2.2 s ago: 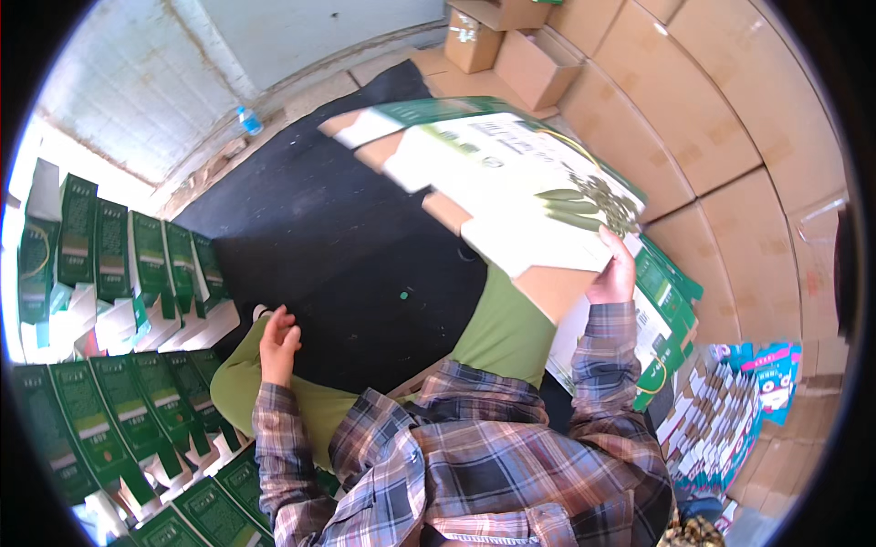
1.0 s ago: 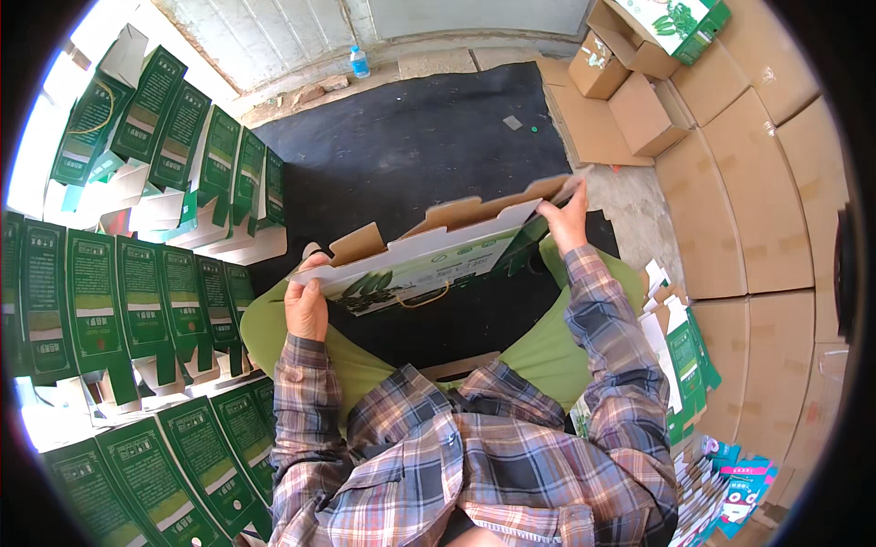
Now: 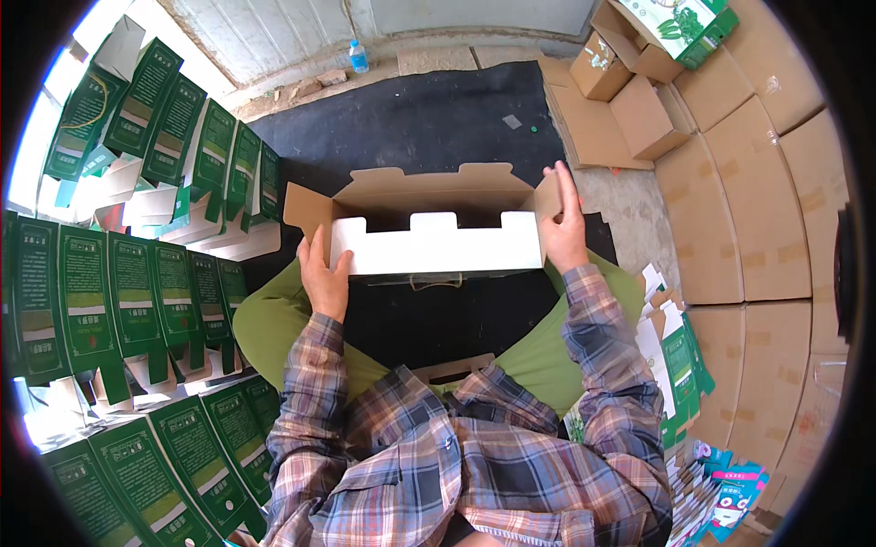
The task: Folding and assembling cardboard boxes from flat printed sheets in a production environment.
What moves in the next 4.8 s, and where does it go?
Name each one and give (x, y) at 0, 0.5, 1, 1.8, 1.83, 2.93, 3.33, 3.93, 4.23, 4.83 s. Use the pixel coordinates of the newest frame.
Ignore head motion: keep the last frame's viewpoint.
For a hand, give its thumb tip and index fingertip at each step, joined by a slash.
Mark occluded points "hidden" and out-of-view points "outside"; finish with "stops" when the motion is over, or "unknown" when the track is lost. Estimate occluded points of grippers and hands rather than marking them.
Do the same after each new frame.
green and white radish gift box: (435, 230) (431, 229) (431, 233) (438, 248) (438, 248) (432, 240) (434, 265) stops
left hand: (344, 250)/(320, 223) (350, 258)/(360, 252) (353, 261)/(362, 256) (384, 247)/(358, 204) (384, 246)/(358, 205) (322, 248)/(339, 248) (338, 266)/(345, 266) (364, 277)/(346, 254) (363, 289)/(353, 263) (370, 263)/(364, 258)
right hand: (550, 210)/(561, 159) (512, 215)/(513, 185) (514, 215)/(516, 186) (491, 238)/(508, 200) (491, 238)/(508, 200) (535, 219)/(530, 218) (521, 256)/(519, 252) (512, 251)/(516, 239) (509, 236)/(509, 235) (495, 289)/(491, 247)

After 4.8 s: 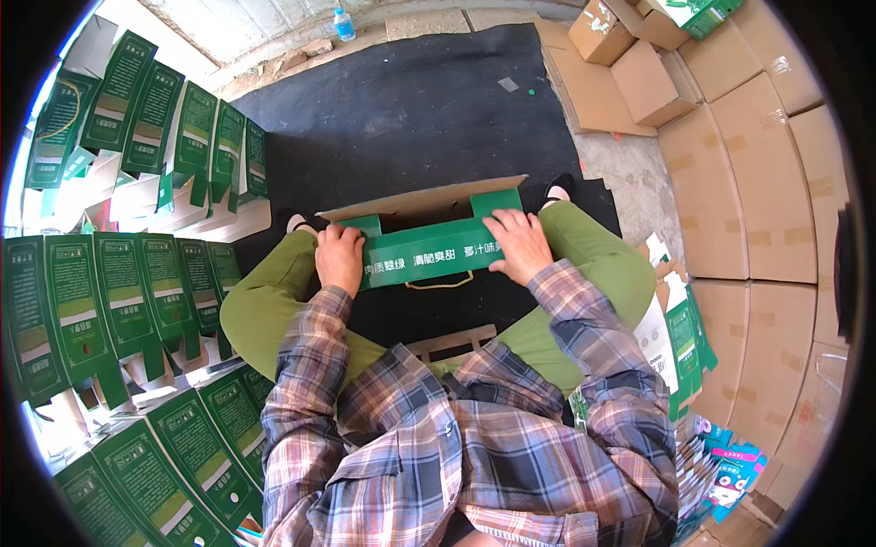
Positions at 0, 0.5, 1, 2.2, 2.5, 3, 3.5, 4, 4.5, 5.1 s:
green and white radish gift box: (427, 239) (424, 237) (447, 224) hidden hidden hidden hidden hidden hidden hidden
left hand: (362, 236)/(355, 232) (387, 278)/(388, 235) (405, 279)/(403, 230) unknown
right hand: (495, 260)/(489, 216) (499, 250)/(483, 220) (506, 257)/(489, 208) (519, 158)/(516, 142) (512, 163)/(508, 149) (511, 171)/(508, 158) (503, 181)/(500, 168) (526, 190)/(522, 178) (535, 190)/(534, 181) (614, 168)/(612, 158)

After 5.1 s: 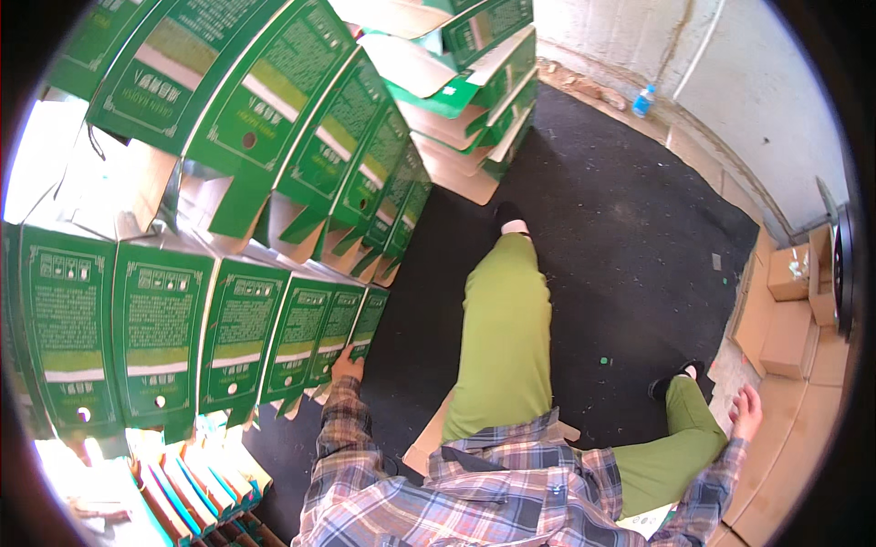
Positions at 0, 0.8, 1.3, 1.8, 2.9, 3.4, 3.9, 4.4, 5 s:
green and white radish gift box: (646, 520) (646, 520) outside (625, 530) (762, 457) (701, 394) (683, 357) (683, 365) (696, 339)
left hand: (361, 355)/(351, 341) (362, 322)/(360, 312) (606, 314)/(616, 312) (579, 358)/(586, 352) (598, 340)/(608, 329) (577, 281)/(585, 255) (594, 290)/(598, 273) (603, 325)/(609, 307) (576, 275)/(580, 259)
right hand: (744, 391)/(746, 383) (671, 495)/(674, 489) (570, 518)/(568, 517) (583, 511)/(582, 505) (716, 518)/(716, 509) (752, 426)/(752, 409) (734, 365)/(751, 364) (716, 363)/(749, 367) (725, 398)/(749, 366)

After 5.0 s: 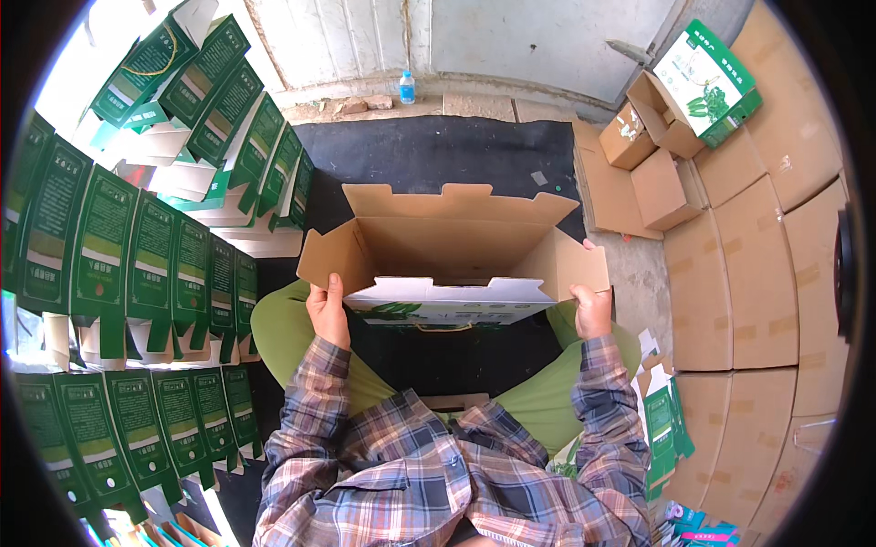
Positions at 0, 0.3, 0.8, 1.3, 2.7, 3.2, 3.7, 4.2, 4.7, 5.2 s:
green and white radish gift box: (452, 260) (456, 271) (463, 292) (454, 296) (454, 289) (452, 317) (460, 258) (454, 292) (461, 279) (456, 277)
left hand: (333, 272)/(336, 259) (320, 272)/(293, 250) (379, 270)/(382, 240) (401, 324)/(394, 285) (420, 325)/(417, 294) (344, 272)/(345, 273) (335, 261)/(351, 257) (360, 277)/(366, 278) (381, 278)/(379, 260) (389, 276)/(381, 254)
right hand: (579, 285)/(588, 242) (572, 296)/(579, 257) (574, 315)/(581, 277) (535, 305)/(535, 288) (514, 327)/(514, 297) (555, 281)/(550, 287) (573, 265)/(559, 270) (542, 297)/(531, 296) (549, 276)/(542, 270) (538, 268)/(536, 263)

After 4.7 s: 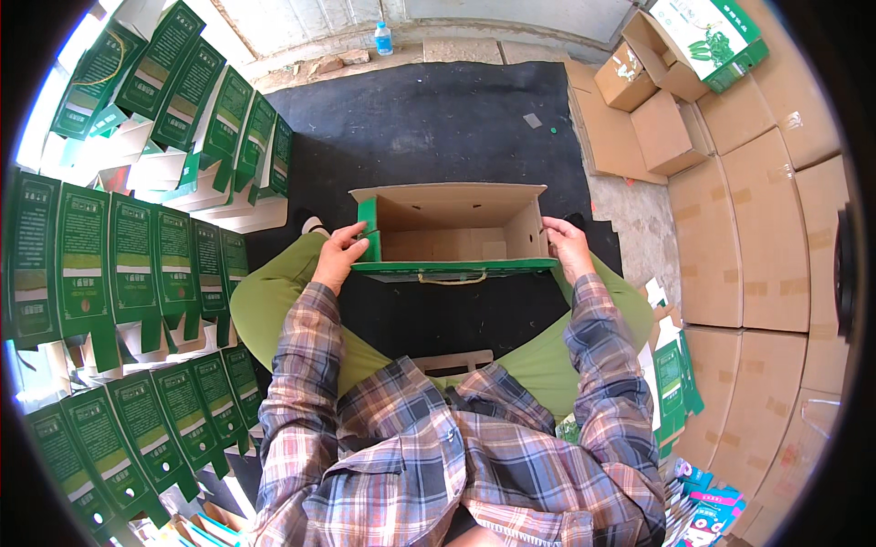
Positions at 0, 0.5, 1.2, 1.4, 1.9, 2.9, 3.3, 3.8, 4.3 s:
green and white radish gift box: (452, 232) (446, 231) (449, 233) (445, 232) (453, 236) (222, 164) (274, 260) (287, 284) (291, 282)
left hand: (365, 240)/(363, 221) (374, 237)/(364, 215) (405, 270)/(405, 229) (405, 271)/(405, 227) (425, 283)/(421, 241) (223, 261)/(235, 231) (279, 325)/(291, 303) (297, 328)/(309, 312) (303, 318)/(316, 305)
right hand: (547, 225)/(540, 218) (535, 216)/(532, 211) (512, 266)/(508, 227) (508, 267)/(503, 224) (520, 262)/(516, 215) (544, 193)/(550, 170) (545, 202)/(544, 182) (536, 211)/(534, 194) (536, 217)/(531, 201)

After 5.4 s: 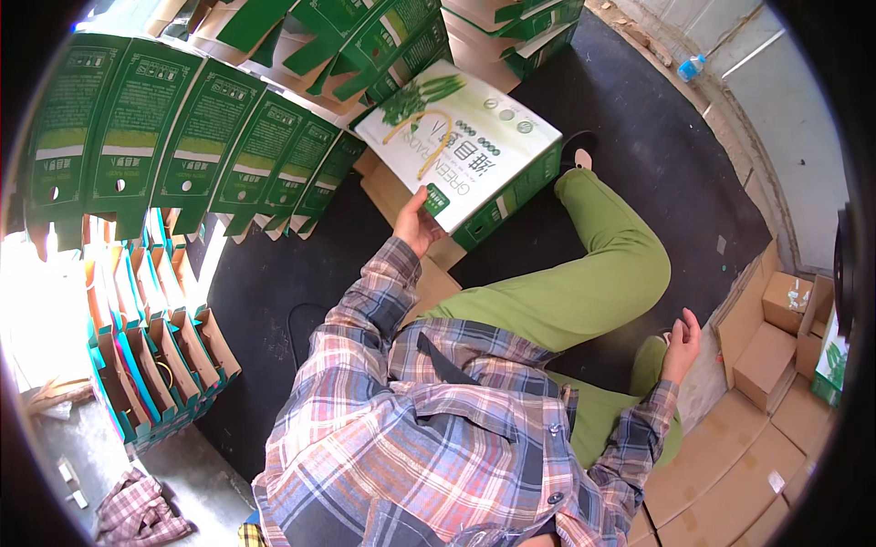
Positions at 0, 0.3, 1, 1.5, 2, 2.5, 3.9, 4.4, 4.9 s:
green and white radish gift box: (458, 150) (460, 152) (430, 171) (407, 159) (397, 170) (383, 177) (355, 236) (374, 231) (366, 235)
low wooden stool with cardboard seat: (431, 290) (431, 290) (431, 290) (518, 334) (512, 346) (501, 353) (434, 304) stops
left hand: (423, 184)/(439, 189) (420, 195)/(430, 195) (390, 203)/(400, 205) (368, 197)/(374, 203) (353, 210)/(355, 216) (338, 216)/(342, 227) (335, 288)/(331, 283) (348, 282)/(361, 279) (343, 279)/(343, 285)
right hand: (677, 320)/(684, 309) (678, 324)/(684, 312) (563, 412)/(562, 407) (521, 352)/(505, 346) (500, 357)/(494, 354) (502, 384)/(500, 375) (569, 395)/(569, 394) (572, 401)/(572, 401) (553, 411)/(553, 410)

